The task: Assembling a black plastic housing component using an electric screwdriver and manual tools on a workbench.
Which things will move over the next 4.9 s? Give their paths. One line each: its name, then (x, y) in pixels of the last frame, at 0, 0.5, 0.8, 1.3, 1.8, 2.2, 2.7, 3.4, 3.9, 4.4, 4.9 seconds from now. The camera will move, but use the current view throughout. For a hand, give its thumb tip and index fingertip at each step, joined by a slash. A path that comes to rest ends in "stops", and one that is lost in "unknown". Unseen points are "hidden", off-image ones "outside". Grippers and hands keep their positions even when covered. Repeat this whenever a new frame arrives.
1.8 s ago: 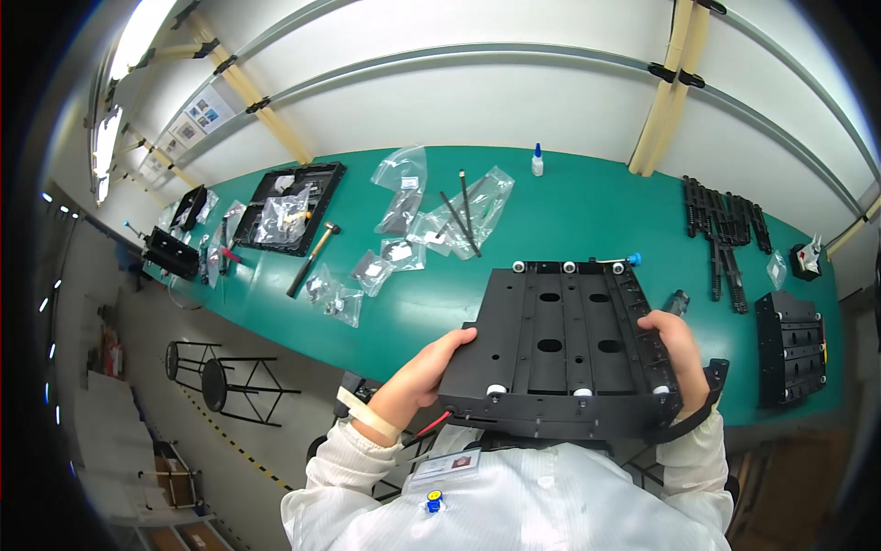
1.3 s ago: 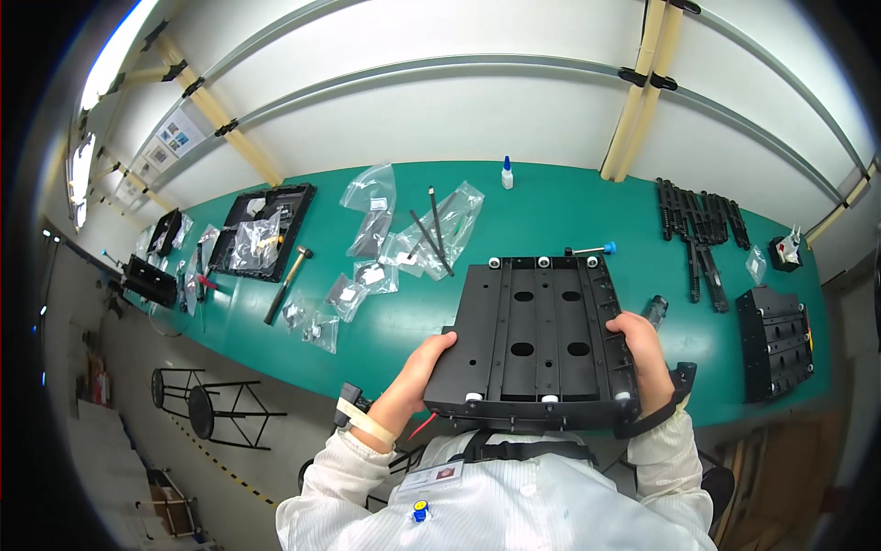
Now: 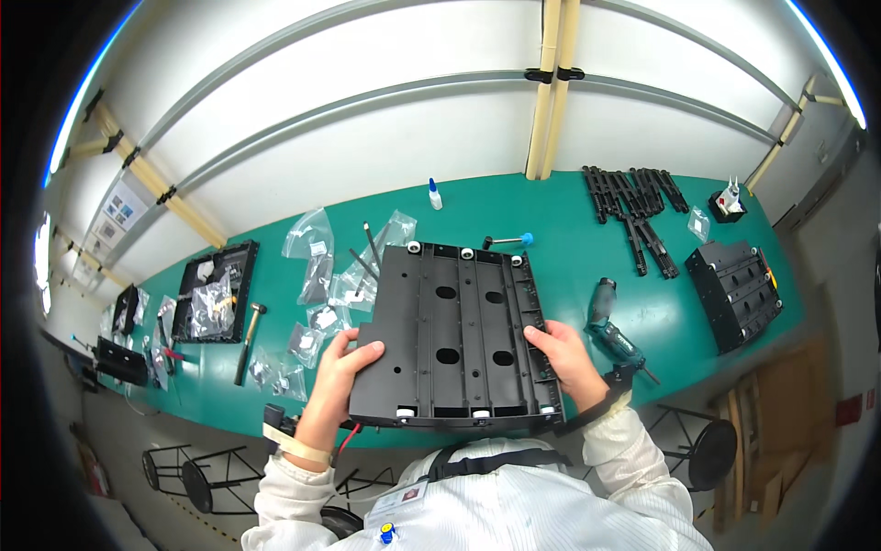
large black plastic housing: (454, 337) (388, 316) (382, 317) (384, 332) (430, 311) (444, 307) (439, 316) (471, 297) (529, 307) (537, 323) (508, 350)
left hand: (377, 343)/(372, 334) (336, 321)/(324, 293) (333, 329)/(320, 287) (343, 386)/(333, 338) (413, 349)/(375, 303) (452, 316)/(403, 284) (404, 364)/(400, 317) (455, 349)/(446, 306) (445, 368)/(431, 349) (470, 395)/(473, 407) (453, 426)/(448, 451)
right hand: (530, 329)/(519, 331) (453, 345)/(442, 352) (432, 364)/(433, 381) (474, 398)/(474, 405) (447, 420)/(444, 361) (464, 409)/(476, 349) (476, 409)/(476, 350) (494, 348)/(498, 312) (592, 332)/(589, 325) (618, 362)/(606, 346) (599, 375)/(581, 367)

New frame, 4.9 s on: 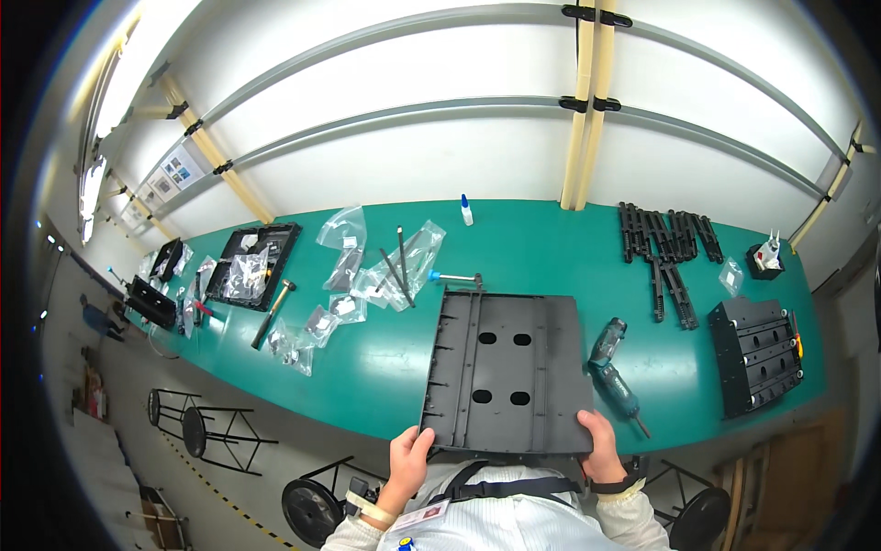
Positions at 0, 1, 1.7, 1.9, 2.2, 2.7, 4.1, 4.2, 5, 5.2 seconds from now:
large black plastic housing: (507, 372) (503, 372) (492, 346) stops
round black stool: (314, 508) (314, 508) (314, 508) (314, 508) (314, 508) (314, 508) (423, 541) (423, 543) hidden hidden
left hand: (432, 430)/(421, 451) (427, 435)/(436, 426) (423, 401)/(430, 402) (416, 406)/(418, 399) (382, 459)/(388, 469) (384, 515)/(383, 516) (480, 535)/(485, 537) (478, 533)/(482, 534) (437, 504)/(432, 500) (427, 497)/(424, 497)
right hand: (586, 415)/(572, 403) (580, 401)/(584, 393) (568, 368)/(571, 359) (583, 383)/(586, 373) (578, 459)/(584, 450) (565, 534)/(568, 531) (640, 516)/(642, 517) (630, 511)/(632, 512) (600, 474)/(604, 474) (601, 470)/(605, 472)

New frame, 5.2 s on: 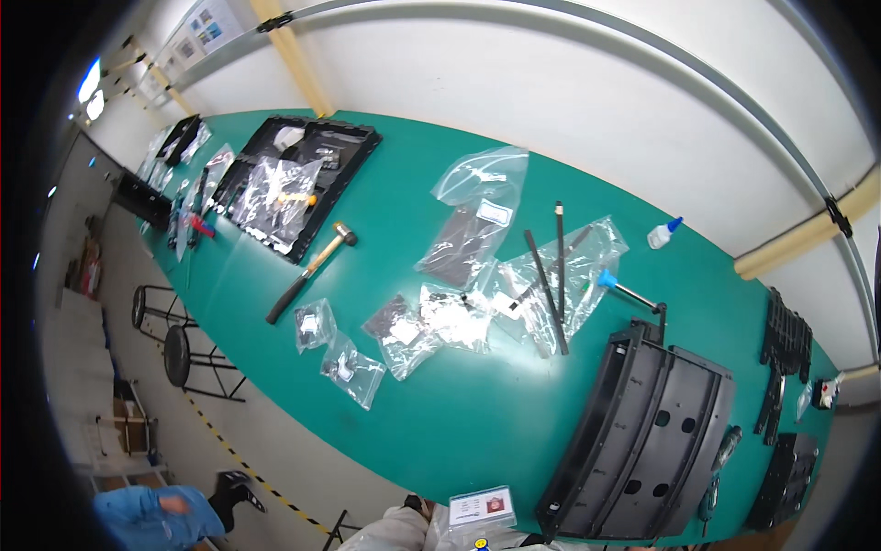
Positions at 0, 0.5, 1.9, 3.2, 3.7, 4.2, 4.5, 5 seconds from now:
long black plastic strip: (764, 404) (764, 404) (764, 404) (764, 404) (764, 404) (755, 435) (750, 449) (710, 536)
left hand: (449, 506)/(443, 500) (446, 498)/(444, 495) (413, 469)/(407, 461) (403, 485)/(403, 474) (484, 471)/(483, 457) (490, 473)/(491, 459) (496, 472)/(496, 458) (479, 485)/(481, 485)
right hand: (627, 523)/(627, 522) (632, 501)/(631, 501) (704, 543)/(704, 538) (738, 449)/(760, 426) (738, 446)/(770, 406) (728, 473)/(754, 437) (730, 471)/(745, 455) outside/(707, 548)

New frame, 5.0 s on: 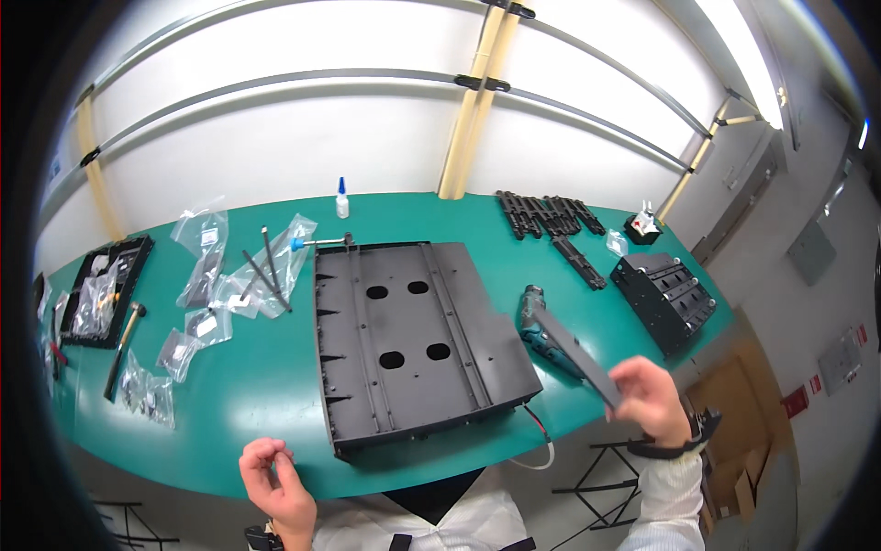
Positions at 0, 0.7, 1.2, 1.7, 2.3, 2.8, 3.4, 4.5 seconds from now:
long black plastic strip: (578, 355) (466, 481) (469, 497) (470, 488) (474, 450) (474, 443) stops
left hand: (282, 459)/(276, 451) (412, 489)/(399, 459) (412, 506)/(395, 486) (411, 497)/(403, 478) (420, 465)/(405, 443) (423, 464)/(408, 443) (417, 464)/(403, 447) (418, 468)/(401, 475)
right hand: (614, 411)/(613, 378) (550, 481)/(506, 476) (547, 508)/(493, 486) (552, 500)/(512, 476) (560, 446)/(523, 432) (564, 429)/(524, 420) (562, 425)/(519, 416) (554, 422)/(516, 417)

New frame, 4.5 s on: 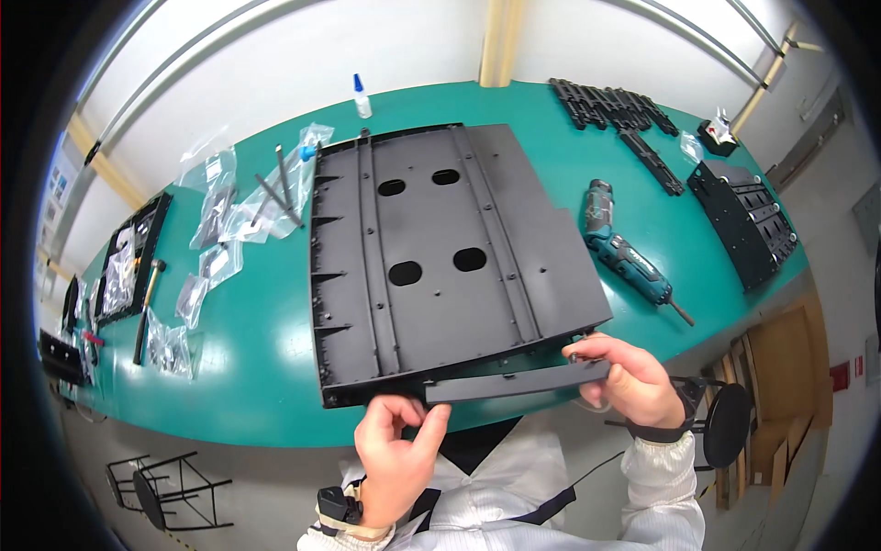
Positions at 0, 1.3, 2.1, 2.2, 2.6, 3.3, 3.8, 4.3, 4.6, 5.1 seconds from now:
long black plastic strip: (516, 384) (501, 414) (524, 418) (527, 414) (530, 391) (517, 375) (510, 384) (517, 380) (512, 381) (508, 384)
left hand: (444, 413)/(422, 421) (517, 415)/(515, 411) (515, 475)/(500, 410) (465, 470)/(468, 413) (432, 417)/(454, 397) (412, 404)/(432, 385) (405, 406)/(428, 393) (412, 402)/(437, 394) (404, 401)/(430, 398) (401, 407)/(421, 394)
right hand: (620, 367)/(571, 352) (588, 397)/(559, 377) (589, 385)/(582, 352) (589, 386)/(587, 351) (597, 368)/(603, 348) (585, 357)/(598, 345) (582, 367)/(597, 353) (587, 366)/(604, 351) (581, 368)/(599, 354) (579, 368)/(595, 350)

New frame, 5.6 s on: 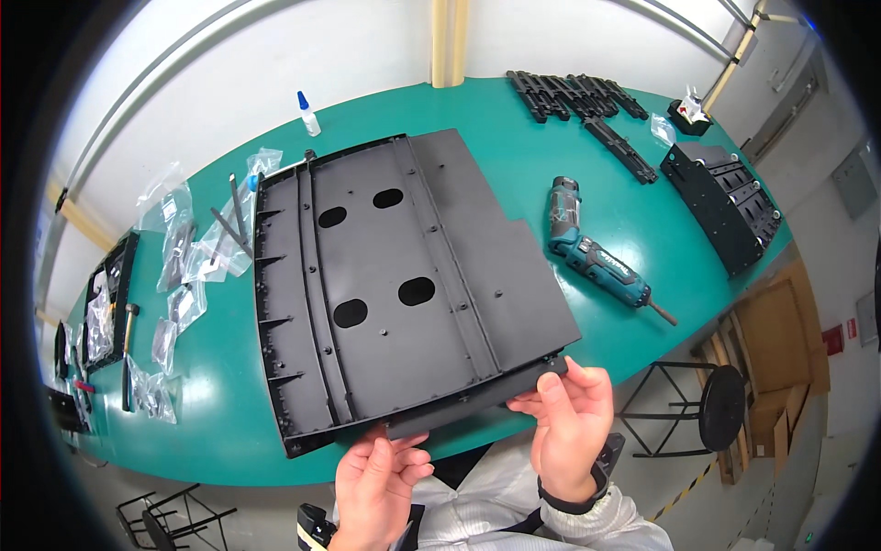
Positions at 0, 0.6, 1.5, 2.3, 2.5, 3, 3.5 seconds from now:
long black plastic strip: (476, 401) (486, 392) (495, 387) (563, 381) (570, 389) hidden hidden
left hand: (370, 441)/(390, 426) (411, 468)/(382, 456) (433, 423)/(295, 401) (391, 454)/(314, 423) (368, 524)/(346, 518) (421, 485)/(402, 450) (412, 482)/(398, 453)
right hand: (551, 379)/(564, 362) (555, 370)/(571, 358) (558, 362)/(583, 294) (558, 377)/(585, 321) (550, 379)/(582, 321) (562, 369)/(583, 322) (548, 384)/(569, 333)

